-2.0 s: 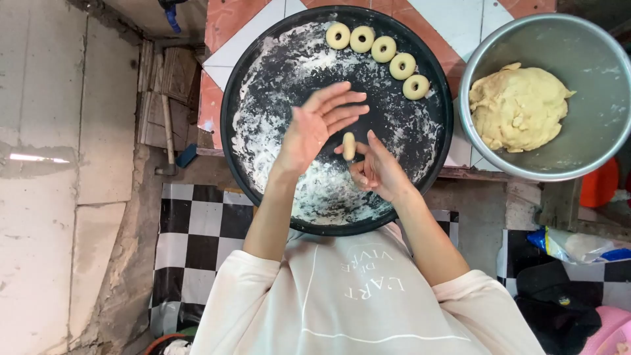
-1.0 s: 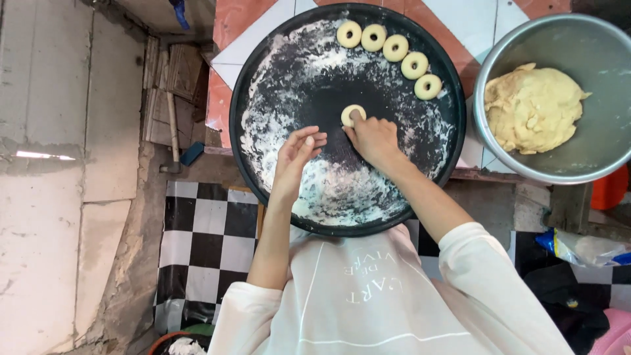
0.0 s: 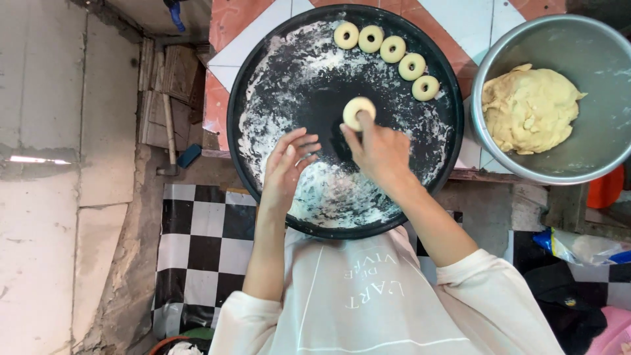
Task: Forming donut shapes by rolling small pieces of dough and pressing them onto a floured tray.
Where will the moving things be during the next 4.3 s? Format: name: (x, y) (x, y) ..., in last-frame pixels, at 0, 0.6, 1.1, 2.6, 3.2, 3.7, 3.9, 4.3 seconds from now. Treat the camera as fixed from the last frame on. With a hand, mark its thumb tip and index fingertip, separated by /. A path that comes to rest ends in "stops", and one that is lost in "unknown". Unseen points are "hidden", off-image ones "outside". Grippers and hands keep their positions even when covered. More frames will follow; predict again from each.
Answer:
dough ring: (359, 112) (351, 138) (348, 149) (319, 70) (319, 37) (326, 32) stops
left hand: (291, 147)/(304, 130) (332, 112)/(350, 109) (326, 118)/(341, 102) (285, 144)/(289, 126) (298, 161)/(298, 150) (416, 116)/(419, 97) (526, 129)/(553, 80) (497, 107)/(506, 77)
right hand: (343, 131)/(357, 121) (373, 127)/(351, 142) (364, 143)/(345, 147) (301, 79)/(315, 65) (318, 56)/(320, 38) (498, 142)/(494, 131) (539, 136)/(578, 56) (510, 137)/(536, 70)

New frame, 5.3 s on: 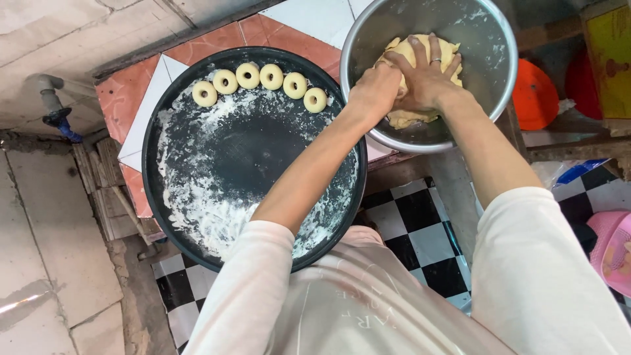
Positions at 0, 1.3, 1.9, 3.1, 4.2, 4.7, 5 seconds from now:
small lump of dough: hidden (238, 179) (247, 177) (261, 190) (267, 180) (233, 189) (243, 184)
left hand: (387, 93)/(388, 86) (213, 160)/(229, 165) (255, 172)/(251, 144) (270, 180)/(271, 161) (281, 177)/(278, 155) (198, 172)/(227, 193) (237, 164)/(209, 156)
right hand: (391, 107)/(387, 56) (350, 72)/(343, 38) (262, 176)/(257, 163) (285, 175)/(276, 168) (280, 175)/(268, 164) (405, 101)/(407, 77) (273, 169)/(259, 158)

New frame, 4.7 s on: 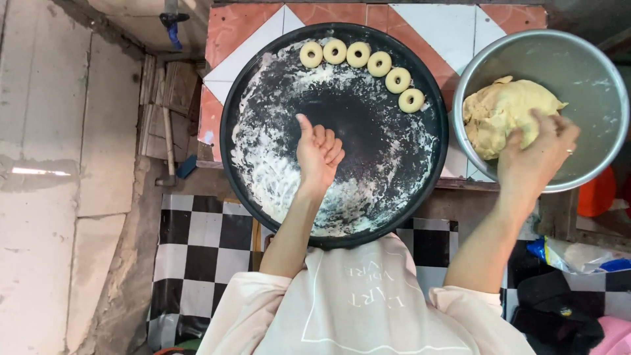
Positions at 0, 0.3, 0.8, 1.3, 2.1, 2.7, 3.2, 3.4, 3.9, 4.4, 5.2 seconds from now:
small lump of dough: (321, 146) (338, 144) (369, 126) (381, 131) (351, 130) (333, 133) (367, 119) (383, 129) (361, 126) (329, 137) (373, 117)
left hand: (299, 117)/(316, 147) (340, 124)/(323, 105) (308, 136)/(327, 107) (335, 138)/(347, 125) (357, 124)/(361, 113) (342, 122)/(318, 103) (312, 122)/(337, 106) (325, 125)/(343, 113) (353, 133)/(350, 103) (308, 117)/(333, 143) (321, 125)/(343, 102)
right hand: (520, 131)/(533, 111) (388, 139)/(382, 123) (365, 120)/(357, 118) (407, 105)/(386, 139) (412, 90)/(397, 74) (370, 132)/(359, 107) (369, 108)/(355, 114) (388, 111)/(376, 137) (356, 133)/(368, 99) (394, 115)/(379, 110) (380, 107)/(363, 113)

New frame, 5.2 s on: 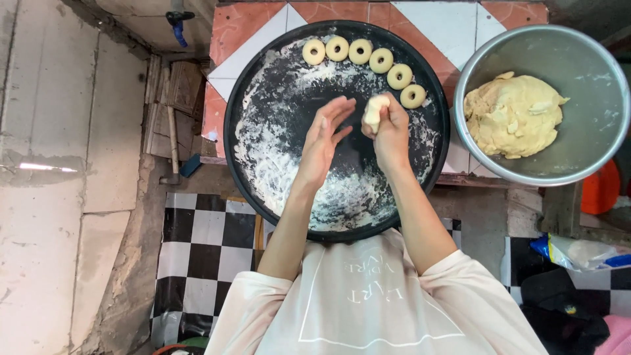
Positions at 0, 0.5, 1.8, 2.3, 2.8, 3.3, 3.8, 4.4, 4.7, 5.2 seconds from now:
small lump of dough: (375, 111) (366, 110) (330, 125) (333, 129) (335, 134) (338, 140) (347, 148) (333, 145) (358, 137) (348, 139)
left hand: (324, 118)/(345, 97) (339, 122)/(350, 113) (286, 137)/(330, 102) (324, 124)/(328, 86) (318, 114)/(340, 65) (338, 144)/(341, 72) (339, 151)/(340, 74) (343, 136)/(341, 59) (362, 192)/(350, 103) (347, 124)/(343, 85)
right hand: (382, 102)/(366, 108) (371, 106)/(356, 108) (342, 126)/(336, 112) (352, 124)/(336, 136) (332, 139)/(338, 75) (332, 119)/(359, 49) (355, 113)/(379, 51) (351, 128)/(346, 95) (361, 82)/(370, 42) (350, 122)/(358, 70)

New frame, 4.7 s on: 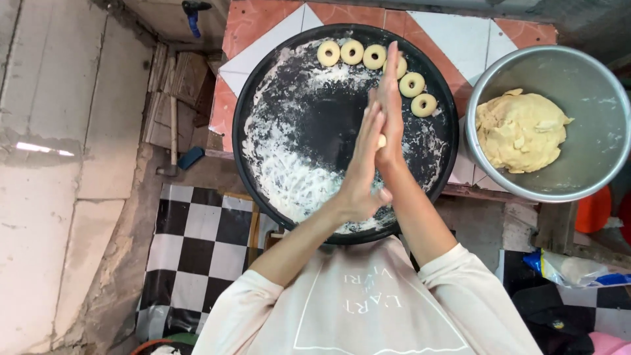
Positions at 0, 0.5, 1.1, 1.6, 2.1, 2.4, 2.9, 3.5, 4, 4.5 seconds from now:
small lump of dough: (381, 142) (373, 143) (362, 145) (368, 141) (374, 137) (359, 150) (353, 134) (348, 120) (357, 117) (343, 121)
left hand: (384, 197)/(376, 108) (371, 129)/(369, 89) (351, 142)/(356, 79) (360, 133)/(354, 59) (375, 160)/(363, 71) (366, 127)/(360, 54) (361, 132)/(360, 74) (344, 101)/(362, 110) (359, 109)/(379, 106) (351, 113)/(353, 94)
right hand: (387, 88)/(398, 50) (376, 126)/(389, 76) (350, 172)/(361, 101) (366, 116)/(383, 63) (377, 114)/(412, 34) (361, 150)/(384, 98) (355, 141)/(376, 93) (364, 134)/(354, 116) (356, 127)/(348, 144) (351, 147)/(372, 104)

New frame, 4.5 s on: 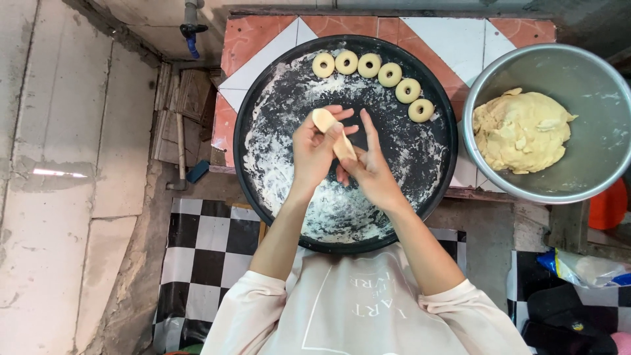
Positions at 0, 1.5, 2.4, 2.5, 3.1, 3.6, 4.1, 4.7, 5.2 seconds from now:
small lump of dough: (334, 134) (326, 136) (353, 143) (361, 136) (368, 144) (378, 130) (386, 133) hidden hidden
left hand: (341, 126)/(341, 108) (324, 127)/(341, 128) (290, 153)/(340, 123) (291, 164)/(342, 115) (310, 139)/(336, 131) (313, 138)/(334, 130) (301, 137)/(339, 131) (320, 126)/(331, 92) (350, 157)/(352, 93)
right hand: (345, 159)/(363, 115) (362, 143)/(357, 133) (340, 154)/(355, 114) (356, 139)/(365, 108) (370, 136)/(363, 137) (366, 138)/(377, 106) (394, 122)/(378, 129) (338, 166)/(347, 121) (376, 133)/(383, 84)

